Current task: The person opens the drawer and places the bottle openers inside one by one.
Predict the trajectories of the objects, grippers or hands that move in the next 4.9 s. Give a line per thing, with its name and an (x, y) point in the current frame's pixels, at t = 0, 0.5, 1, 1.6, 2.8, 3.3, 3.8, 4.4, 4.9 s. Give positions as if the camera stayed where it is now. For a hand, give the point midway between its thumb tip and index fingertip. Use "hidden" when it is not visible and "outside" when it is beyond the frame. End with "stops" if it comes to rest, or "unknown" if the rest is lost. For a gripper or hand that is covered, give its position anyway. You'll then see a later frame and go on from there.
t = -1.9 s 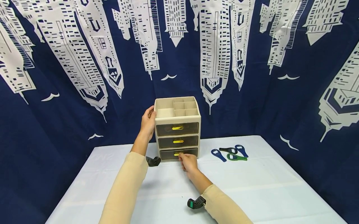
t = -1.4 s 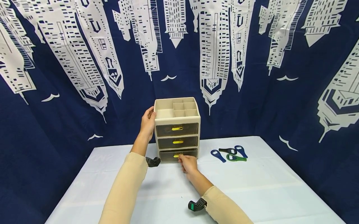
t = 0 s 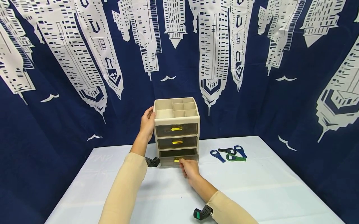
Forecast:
smoky translucent drawer with yellow handle: (178, 159) (179, 160) (179, 161) (180, 164) (181, 168) stops
right hand: (183, 163) (183, 164) (184, 167) (184, 171) (187, 178) (192, 172) (208, 149) (220, 149) (221, 153)

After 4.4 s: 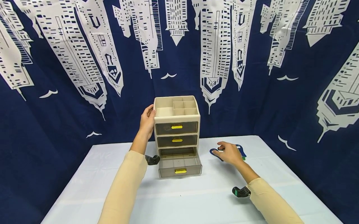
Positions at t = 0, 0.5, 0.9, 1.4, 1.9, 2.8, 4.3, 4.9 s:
blue bottle opener: (217, 154) (216, 153) (217, 152) (218, 150) (217, 147) (191, 151) (171, 158) (171, 158)
right hand: (219, 147) (221, 152) (221, 153) (222, 151) (221, 147) (193, 152) (183, 151) (195, 150)

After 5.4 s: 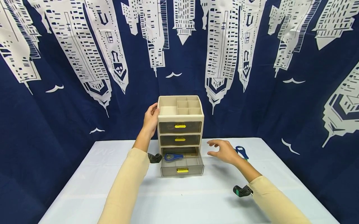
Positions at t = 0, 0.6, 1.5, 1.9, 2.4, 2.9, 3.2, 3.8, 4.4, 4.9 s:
green bottle opener: (240, 159) (240, 159) (236, 157) (234, 157) (233, 156) (226, 152) (221, 151) (211, 151) (187, 154) (174, 156)
right hand: (212, 148) (230, 149) (237, 157) (236, 157) (235, 157) (229, 153) (222, 152) (211, 152) (188, 155) (175, 158)

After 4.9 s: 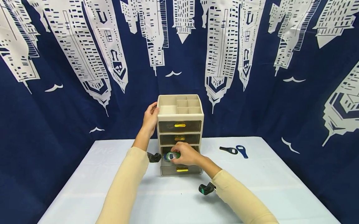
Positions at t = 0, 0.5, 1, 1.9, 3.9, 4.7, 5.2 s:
green bottle opener: (174, 156) (174, 165) stops
blue bottle opener: (242, 151) (242, 151) (242, 151) hidden (244, 149) (242, 146) (231, 142)
right hand: (175, 157) (174, 153) (184, 149) (213, 138) (250, 150) (249, 149) (239, 144)

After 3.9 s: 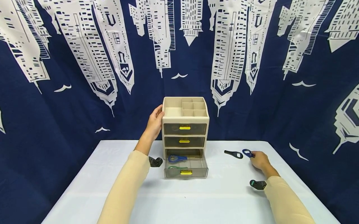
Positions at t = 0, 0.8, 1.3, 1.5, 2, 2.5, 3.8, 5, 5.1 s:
blue bottle opener: (249, 154) (247, 151) (237, 147) (233, 146) (227, 146) (216, 150) (192, 166) stops
right hand: (256, 155) (254, 153) (244, 148) (241, 148) (235, 147) (222, 151) (203, 149) (231, 146) (233, 147)

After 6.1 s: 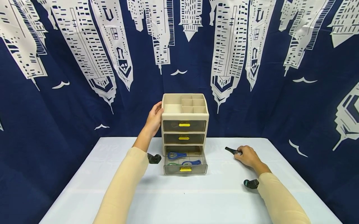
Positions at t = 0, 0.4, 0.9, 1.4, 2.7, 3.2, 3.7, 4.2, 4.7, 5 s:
black bottle opener: (233, 151) (233, 151) (229, 148) (220, 151) (189, 153) (190, 158) stops
right hand: (240, 154) (239, 153) (235, 150) (227, 152) (195, 151) (196, 150) (191, 165) (187, 177) (189, 173) (189, 170)

